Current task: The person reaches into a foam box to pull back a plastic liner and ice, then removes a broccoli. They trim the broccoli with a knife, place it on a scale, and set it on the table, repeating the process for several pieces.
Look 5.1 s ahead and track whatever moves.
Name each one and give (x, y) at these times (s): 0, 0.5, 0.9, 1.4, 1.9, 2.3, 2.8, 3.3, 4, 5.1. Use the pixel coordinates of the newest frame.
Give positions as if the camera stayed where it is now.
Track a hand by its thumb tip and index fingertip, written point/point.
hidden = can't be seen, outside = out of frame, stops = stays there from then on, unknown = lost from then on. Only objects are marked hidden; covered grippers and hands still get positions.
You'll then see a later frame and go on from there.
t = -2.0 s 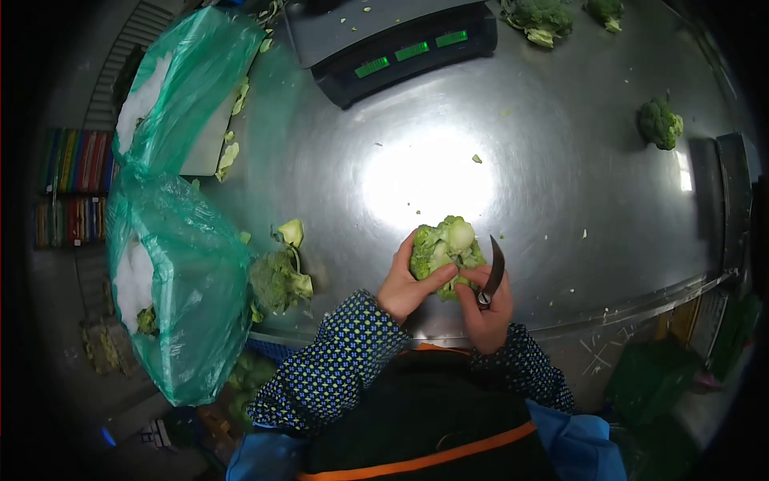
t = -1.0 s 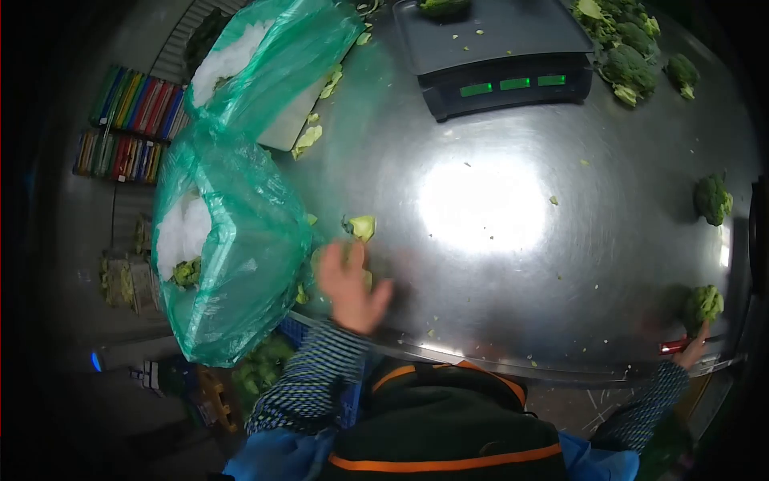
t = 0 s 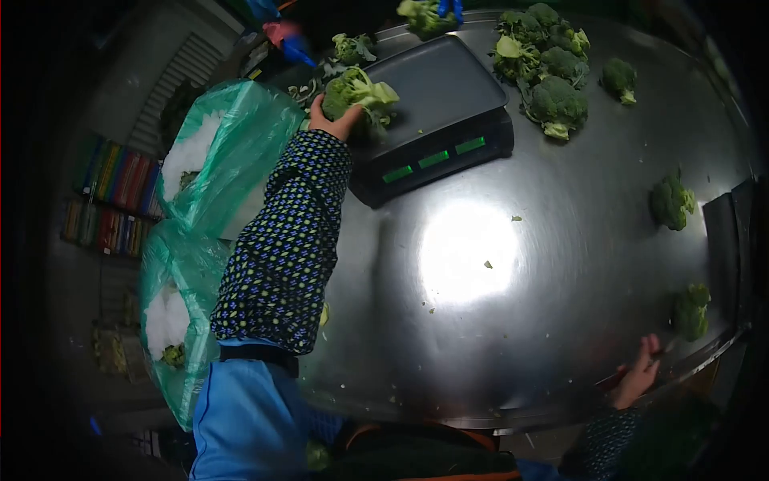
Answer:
curved knife with red handle: (625, 375) (518, 372) (574, 326) (437, 372) (513, 383) (463, 370) (388, 386) (319, 393) (319, 398) (398, 386)
leafy broccoli head: (357, 100) (339, 126) (339, 126) (344, 120) (561, 202) (649, 144) stops
large broccoli head: (173, 355) (173, 355) (173, 355) (173, 355) (173, 355) (173, 355) (173, 355) (165, 354) (166, 369) (340, 387)
left hand: (350, 101)/(310, 90) (218, 156)/(205, 148) (216, 203)/(205, 190) (344, 127)/(308, 90) (553, 178)/(526, 181) (336, 258)/(342, 242) (160, 367)/(152, 357) (174, 361)/(155, 350) (175, 376)/(155, 365) (327, 397)/(326, 361)
right hand: (648, 347)/(651, 339) (504, 377)/(507, 361) (563, 350)/(575, 324) (446, 390)/(441, 367) (505, 401)/(510, 382) (459, 397)/(474, 369) (353, 442)/(363, 442) (318, 402)/(321, 402) (319, 411)/(320, 408) (387, 396)/(396, 375)

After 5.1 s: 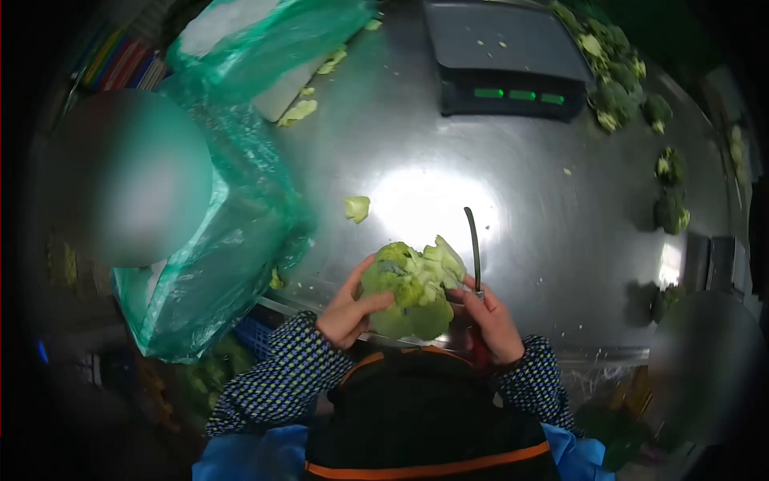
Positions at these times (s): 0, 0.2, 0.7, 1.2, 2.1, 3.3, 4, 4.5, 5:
curved knife with red handle: (478, 291) (503, 304) (473, 312) (476, 271) (471, 385) (466, 360) (473, 298) (469, 300) (459, 336)
large broccoli head: (411, 289) (434, 286) (438, 284) (418, 266) (382, 347) (364, 334) (373, 324) (414, 255) (387, 270)
left hand: (400, 300)/(382, 258) (422, 308)/(394, 261) (428, 315)/(401, 269) (396, 331)/(365, 230) (332, 406)/(322, 316) (313, 408)/(303, 321) (307, 388)/(322, 309) (342, 366)/(328, 269) (350, 346)/(307, 275)
right hand: (469, 300)/(471, 281) (492, 321)/(500, 294) (474, 323)/(483, 312) (456, 294)/(453, 262) (497, 386)/(485, 353) (481, 364)/(465, 332) (452, 321)/(442, 295) (433, 339)/(427, 281) (465, 353)/(462, 328)

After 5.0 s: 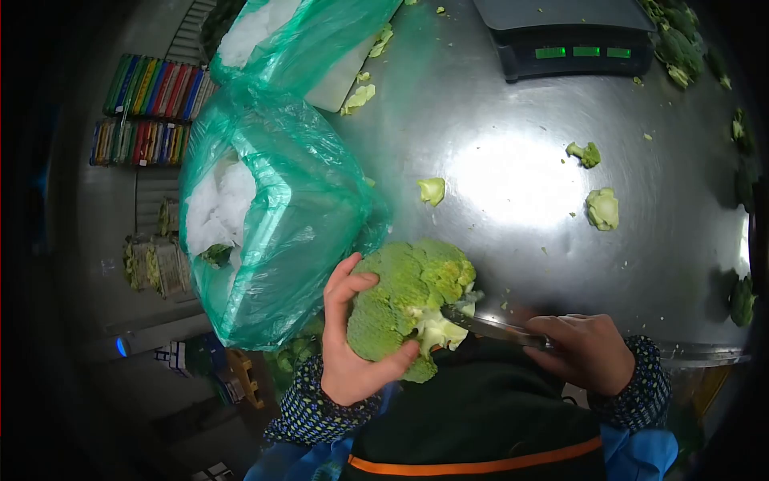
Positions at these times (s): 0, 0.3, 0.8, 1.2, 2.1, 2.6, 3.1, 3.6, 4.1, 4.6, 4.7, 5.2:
curved knife with red handle: (529, 337) (560, 288) (558, 279) (530, 229) (667, 310) (487, 248) (407, 260) (421, 257) (416, 256) (414, 255) (415, 254) (405, 253)
large broccoli head: (411, 305) (388, 298) (387, 299) (419, 285) (705, 250) (733, 175) stops
round broccoli head: hidden hidden hidden hidden hidden hidden hidden (184, 263) (184, 263) (202, 256) stops
left hand: (410, 348)/(368, 277) (398, 336)/(361, 285) (349, 294)/(394, 271) (372, 280)/(430, 266) (624, 334)/(637, 265) (249, 297)/(243, 285) (201, 230)/(196, 207) (179, 236)/(178, 220) (179, 238)/(175, 230) (218, 246)/(185, 241) (218, 247)/(184, 238) (218, 247)/(178, 239)
right hand: (534, 355)/(533, 328) (538, 318)/(551, 307) (525, 299)/(523, 291) (500, 250)/(499, 207) (710, 294)/(702, 273) (475, 271)/(478, 262) (395, 272)/(404, 276) (410, 264)/(420, 272) (407, 265)/(415, 271) (403, 264)/(410, 264) (404, 264)/(412, 264) (394, 266)/(403, 266)

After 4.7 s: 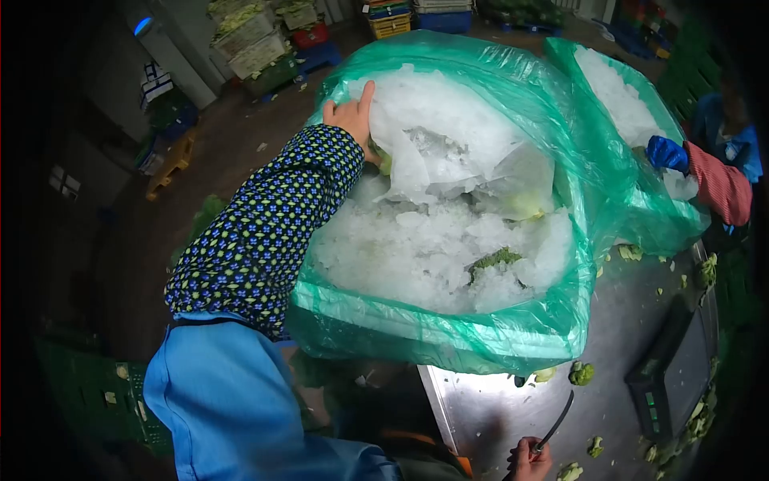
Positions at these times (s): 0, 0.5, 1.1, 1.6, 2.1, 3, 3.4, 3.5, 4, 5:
curved knife with red handle: (540, 446) (537, 440) (540, 453) (545, 478) outside outside outside outside outside (542, 464)
round broccoli head: (380, 160) (383, 163) (367, 208) outside outside outside outside outside outside outside
pale broccoli stem piece: (570, 471) (570, 471) (570, 471) (570, 471) (570, 471) (570, 471) (570, 471) (570, 471) (571, 458) (542, 394)
left hand: (378, 156)/(364, 85) (381, 159)/(368, 79) (345, 216)/(353, 119) (416, 392)/(377, 234) outside/(533, 469) outside/(598, 466) outside/(598, 449) outside/(596, 444) (560, 469)/(585, 460) (495, 208)/(512, 195)
right hand: (526, 441)/(523, 441) (520, 437)/(518, 437) (526, 448)/(523, 448) (530, 478)/(542, 464) outside outside/(575, 469) outside/(578, 480) outside outside (534, 459)/(522, 473)

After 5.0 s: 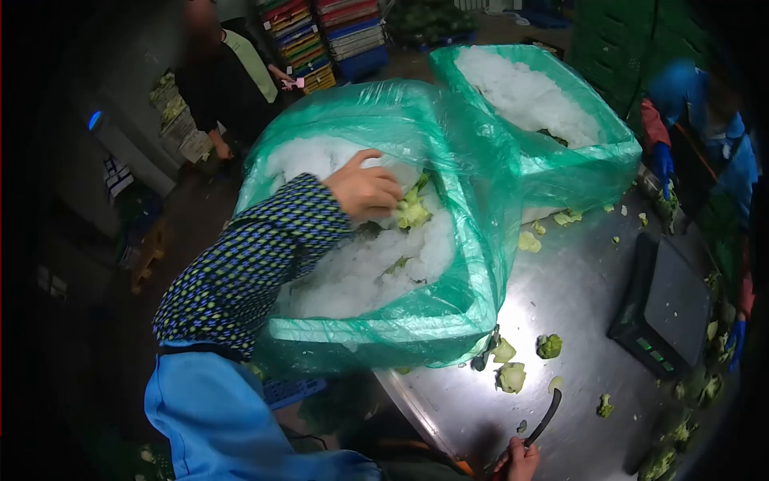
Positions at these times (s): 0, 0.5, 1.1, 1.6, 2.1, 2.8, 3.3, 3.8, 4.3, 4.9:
curved knife with red handle: (526, 443) (548, 437) (556, 432) (532, 440) (535, 448) (552, 462) outside outside (566, 474) (601, 468)
thick-stemmed broccoli head: (411, 207) (411, 207) (409, 198) (407, 202) (379, 228) (528, 455) (533, 480) outside (517, 472) (529, 468)
translucent plastic liner with ice: (354, 172) (335, 175) (329, 166) stops
left hand: (377, 225)/(387, 210) (323, 192)/(335, 180) (410, 217)/(386, 160) (404, 222)/(392, 164) (375, 242)/(370, 187) (509, 456)/(494, 395) (508, 469)/(507, 429) outside/(496, 432) (502, 464)/(489, 422) (490, 447)/(479, 424)
right hand: (516, 439)/(508, 455) (531, 442)/(522, 455) (533, 443)/(523, 456) (519, 438)/(511, 451) (523, 444)/(516, 455) (514, 470)/(562, 418) outside/(567, 469) outside/(554, 466) (537, 475)/(548, 465) (579, 459)/(582, 458)

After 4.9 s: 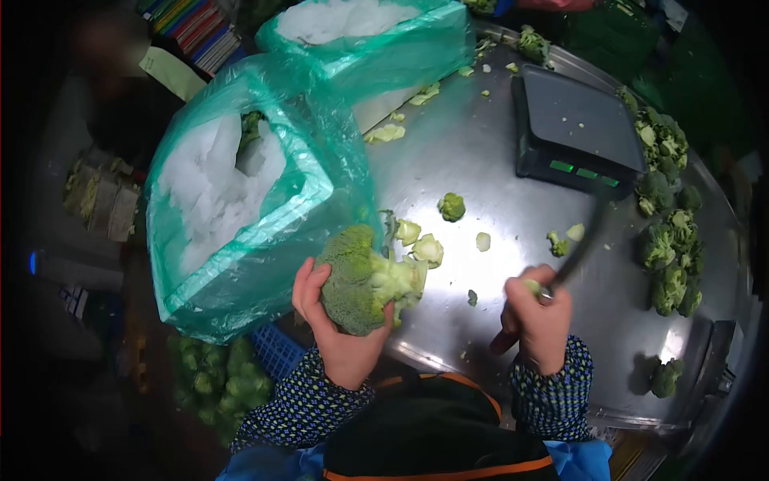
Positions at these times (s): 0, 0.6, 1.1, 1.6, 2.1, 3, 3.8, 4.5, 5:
curved knife with red handle: (549, 289) (526, 312) (525, 309) (533, 308) (560, 284) (539, 329) (539, 313) (557, 340) (515, 352)
thick-stemmed broccoli head: (364, 283) (401, 237) (397, 256) (414, 284) (494, 265) (468, 287) (480, 298) (448, 290) (440, 291)
left hand: (385, 307)/(322, 268) (416, 278)/(355, 212) (423, 297)/(388, 275) (367, 279)/(404, 251) (424, 329)/(406, 247) (458, 349)/(422, 243) (465, 369)/(422, 247) (445, 326)/(413, 247) (432, 311)/(403, 247)
right hand: (504, 285)/(513, 284) (523, 323)/(526, 277) (522, 312)/(533, 273) (509, 306)/(496, 288) (536, 296)/(529, 246) (499, 336)/(510, 281) (521, 325)/(519, 266) (529, 346)/(536, 289) (518, 358)/(516, 334)

